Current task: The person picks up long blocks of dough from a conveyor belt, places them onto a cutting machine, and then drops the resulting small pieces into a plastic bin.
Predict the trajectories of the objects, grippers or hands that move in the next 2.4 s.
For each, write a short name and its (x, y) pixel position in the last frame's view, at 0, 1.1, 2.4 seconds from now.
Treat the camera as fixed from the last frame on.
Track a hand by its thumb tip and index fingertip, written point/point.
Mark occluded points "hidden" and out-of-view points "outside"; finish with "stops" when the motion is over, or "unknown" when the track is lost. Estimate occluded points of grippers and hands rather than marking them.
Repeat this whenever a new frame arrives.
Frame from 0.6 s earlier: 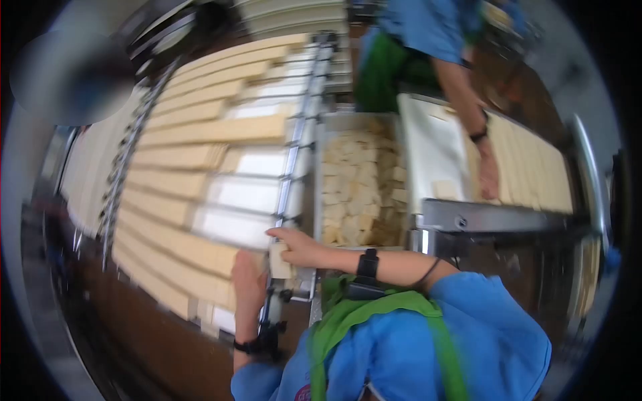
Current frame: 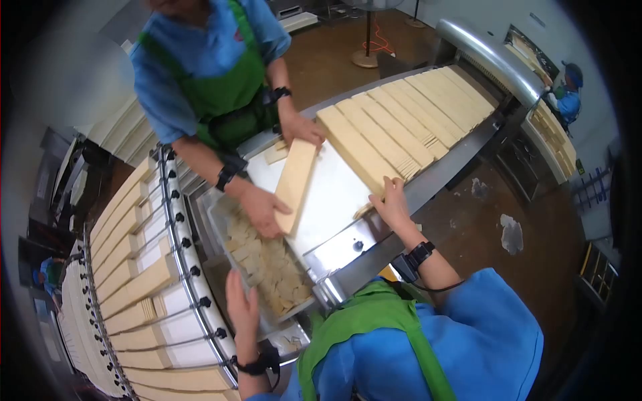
long dough block: (356, 150) (323, 180) (161, 365)
left hand: (252, 291)/(237, 272) (285, 184)/(268, 176) (218, 349)/(213, 345)
right hand: (372, 197)/(385, 180) (372, 194)/(373, 167) (218, 331)/(205, 320)

